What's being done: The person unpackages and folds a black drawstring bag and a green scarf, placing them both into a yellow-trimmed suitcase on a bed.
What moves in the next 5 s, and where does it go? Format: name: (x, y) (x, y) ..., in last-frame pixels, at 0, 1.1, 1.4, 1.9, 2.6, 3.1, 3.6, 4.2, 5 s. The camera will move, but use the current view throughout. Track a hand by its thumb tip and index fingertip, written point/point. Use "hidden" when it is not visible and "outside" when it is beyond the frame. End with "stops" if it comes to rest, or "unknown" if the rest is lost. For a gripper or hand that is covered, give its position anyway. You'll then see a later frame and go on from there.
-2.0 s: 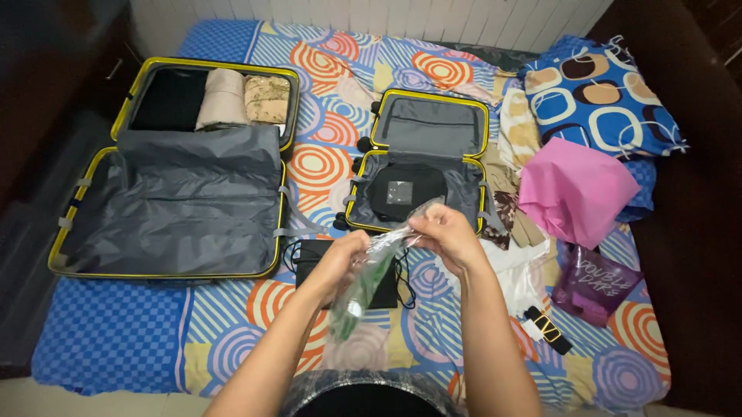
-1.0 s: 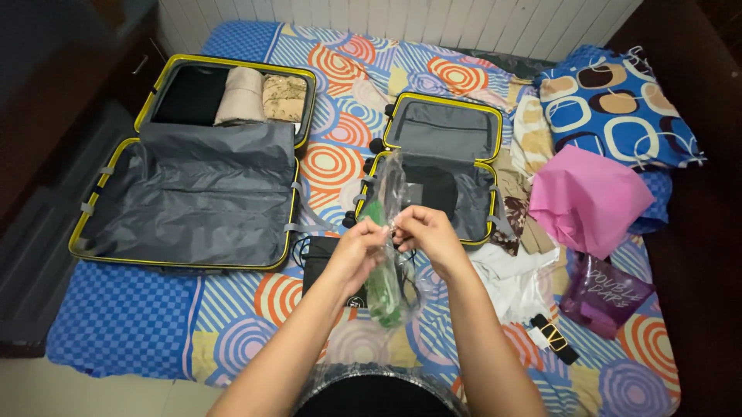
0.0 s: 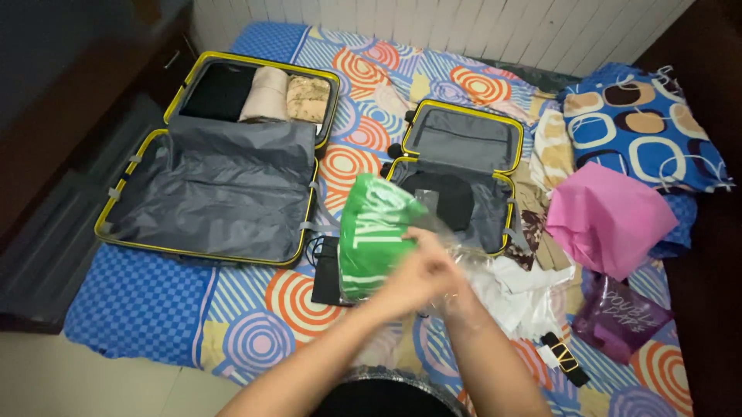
green scarf with white lettering: (377, 237) (507, 239) (418, 237) (416, 229) (420, 225) (417, 219) (434, 192) (371, 224) (366, 177)
clear plastic packaging bag: (423, 255) (340, 227) (335, 288) stops
left hand: (442, 275)/(441, 270) (274, 221)/(269, 227) (409, 233)/(416, 221) (351, 210)/(355, 201) (281, 187)/(292, 189) (397, 182)/(399, 183) (365, 183)/(377, 187) (345, 185)/(379, 194) (354, 174)/(354, 150)
right hand: (402, 242)/(409, 244) (557, 229)/(539, 218) (451, 234)/(450, 223) (498, 234)/(495, 228) (564, 229)/(554, 211) (440, 206)/(435, 191) (446, 193)/(442, 165) (424, 218)/(425, 202) (443, 175)/(436, 170)

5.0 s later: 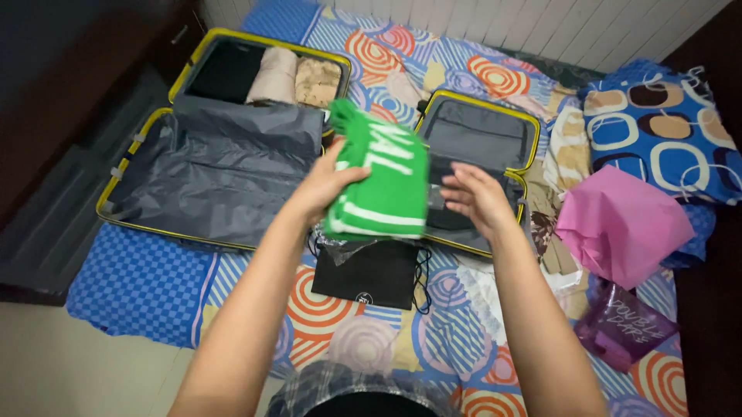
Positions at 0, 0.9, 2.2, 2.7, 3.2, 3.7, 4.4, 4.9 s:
green scarf with white lettering: (379, 176) (331, 221) (164, 192) (250, 190) (250, 190) hidden hidden hidden
clear plastic packaging bag: (342, 247) (394, 208) outside outside outside outside outside outside
left hand: (366, 173)/(367, 146) (325, 223)/(318, 204) (150, 202)/(132, 200) outside outside outside outside outside
right hand: (459, 177)/(452, 169) (416, 237)/(414, 239) (316, 221)/(321, 203) (27, 202)/(20, 196) outside outside outside outside

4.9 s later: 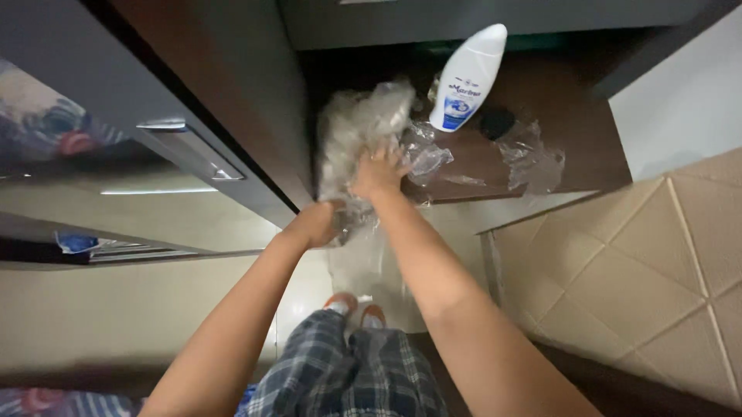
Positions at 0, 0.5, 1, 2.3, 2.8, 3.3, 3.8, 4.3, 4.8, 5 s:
clear plastic packaging bag: (373, 261) (376, 259) (423, 299) (434, 291) (423, 243) (452, 235) (545, 264) (524, 234) (626, 202) (702, 194)
bundle of crumpled whitish plastic: (359, 139) (459, 92) (483, 280) (433, 299) (418, 256) (448, 251) (527, 283) (520, 250) (594, 205) (654, 184)
small clear plastic scrap: (428, 160) (428, 160) (428, 160) (428, 160) (463, 175) (564, 153) hidden hidden hidden hidden
crinkled clear plastic wrapper: (531, 159) (531, 159) (531, 159) (531, 159) (531, 159) (561, 161) hidden hidden hidden hidden
left hand: (334, 230)/(339, 207) (329, 248)/(341, 212) (443, 290)/(471, 261) (423, 280)/(444, 233) (411, 242)/(419, 194) (431, 232)/(442, 182) (526, 257)/(571, 207) (557, 205)/(568, 164) (680, 292)/(716, 265) (594, 223)/(614, 201)
right hand: (343, 193)/(359, 147) (436, 138)/(440, 115) (539, 225)/(537, 199) (463, 255)/(451, 238) (483, 182)/(481, 176) (563, 167)/(571, 154) (473, 248)/(463, 222) (676, 288)/(707, 264) (654, 247)/(639, 231) (734, 231)/(722, 226)

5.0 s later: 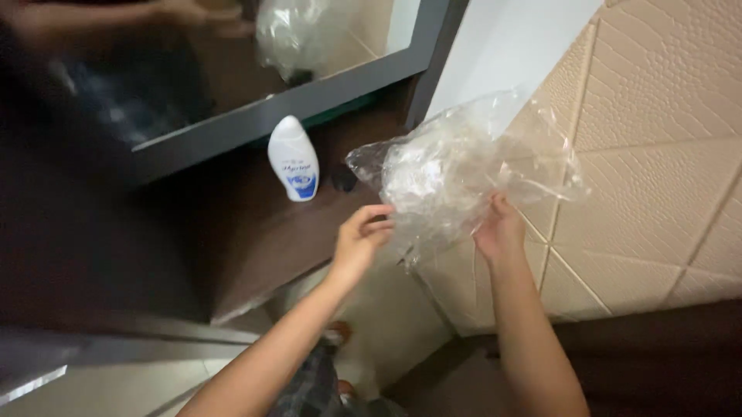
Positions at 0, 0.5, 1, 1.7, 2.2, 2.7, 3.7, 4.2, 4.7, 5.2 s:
clear plastic packaging bag: (464, 174) (464, 191) hidden hidden hidden hidden hidden hidden hidden hidden
bundle of crumpled whitish plastic: (431, 180) (453, 199) hidden hidden hidden hidden hidden hidden hidden hidden
left hand: (388, 234)/(393, 209) (439, 246)/(431, 218) outside/(557, 413) outside outside outside unknown
right hand: (496, 193)/(487, 192) (525, 283)/(508, 281) outside outside outside outside unknown

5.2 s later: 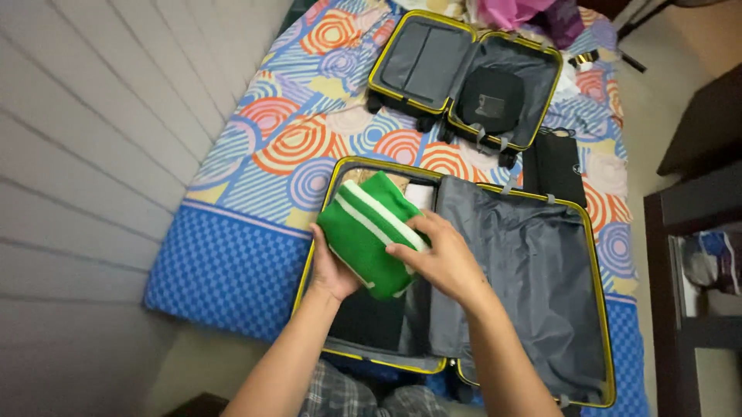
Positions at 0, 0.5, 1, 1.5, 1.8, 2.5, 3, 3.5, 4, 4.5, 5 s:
green scarf with white lettering: (373, 234) (331, 212) (367, 189) (383, 252) (411, 221) (420, 188) stops
left hand: (308, 225)/(364, 210) (297, 178)/(352, 170) (289, 162)/(345, 152) (343, 231)/(364, 228) (395, 219)/(394, 213) (414, 193)/(411, 176) (417, 195)/(411, 177) (404, 198)/(408, 179) (379, 240)/(370, 217) (412, 292)/(412, 272) (643, 360)/(635, 333)
right hand: (393, 248)/(411, 221) (324, 274)/(323, 258) (403, 184)/(405, 185) (414, 255)/(405, 254) (427, 223)/(432, 209) (432, 192)/(442, 177) (413, 197)/(428, 182) (409, 202)/(427, 182) (431, 243)/(448, 231) (544, 367)/(542, 354) outside

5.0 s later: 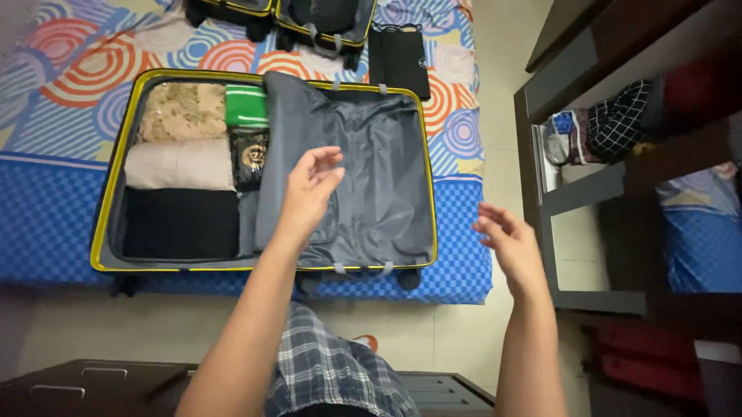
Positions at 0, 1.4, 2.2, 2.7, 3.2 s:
left hand: (339, 172)/(336, 151) (631, 123)/(617, 113) outside outside outside
right hand: (481, 219)/(478, 206) (706, 104)/(692, 99) outside outside outside

